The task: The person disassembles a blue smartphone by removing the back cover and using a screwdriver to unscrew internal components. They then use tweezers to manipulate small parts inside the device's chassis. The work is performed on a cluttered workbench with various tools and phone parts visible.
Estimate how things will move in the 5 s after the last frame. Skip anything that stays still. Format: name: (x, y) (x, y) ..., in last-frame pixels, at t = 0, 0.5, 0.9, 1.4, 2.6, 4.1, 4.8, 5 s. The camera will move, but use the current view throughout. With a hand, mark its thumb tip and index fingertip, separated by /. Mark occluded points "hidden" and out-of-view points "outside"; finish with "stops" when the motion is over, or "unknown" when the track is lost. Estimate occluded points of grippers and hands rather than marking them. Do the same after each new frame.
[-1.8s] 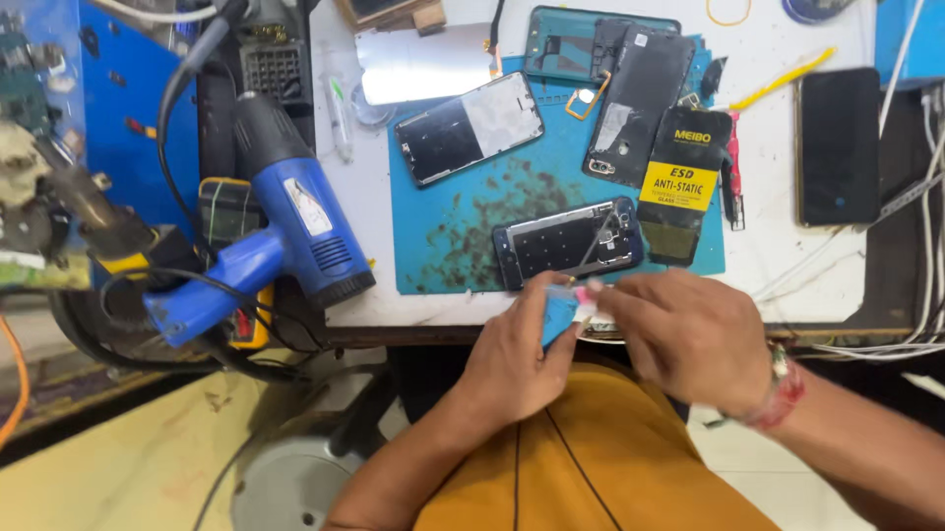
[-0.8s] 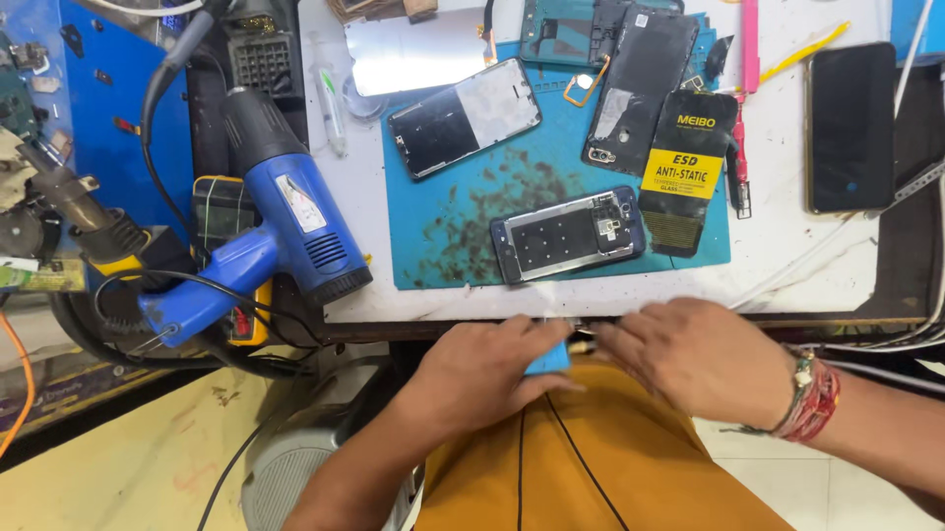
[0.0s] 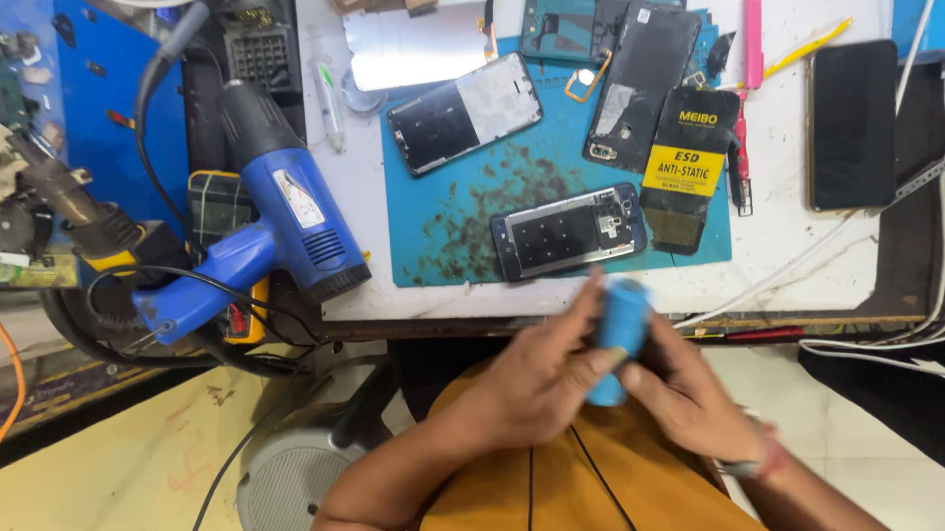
blue rotary glue remover tool with metal rod: (619, 336) (626, 325) (605, 320) (609, 320) (616, 330) (625, 332) (634, 334) (635, 334)
blue smartphone chassis: (569, 233) (561, 231) (560, 203) stops
left hand: (605, 355)/(594, 269) (521, 291)/(484, 216) (541, 293)/(472, 202) stops
right hand: (638, 360)/(634, 305) (611, 345)/(627, 300) (598, 338)/(614, 300) (607, 342)/(617, 300) (603, 348)/(624, 310) (611, 353)/(631, 315) (619, 357)/(639, 317) (621, 358)/(640, 316)

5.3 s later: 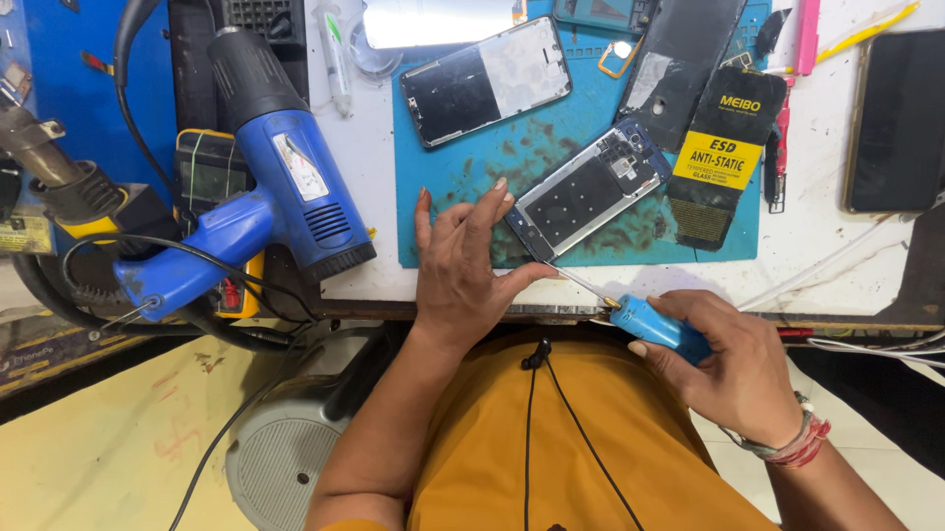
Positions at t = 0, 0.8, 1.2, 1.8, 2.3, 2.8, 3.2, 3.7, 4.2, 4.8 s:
blue rotary glue remover tool with metal rod: (654, 327) (648, 331) (628, 331) (616, 327) (613, 314) (609, 319) (615, 326) (622, 332) (632, 343) (653, 351)
right hand: (637, 353)/(658, 310) (633, 354)/(654, 313) (614, 351)/(636, 311) (604, 346)/(626, 307) (601, 334)/(623, 296) (599, 338)/(621, 299) (603, 343)/(626, 306) (613, 351)/(631, 312) (625, 362)/(641, 319) (646, 374)/(661, 329)

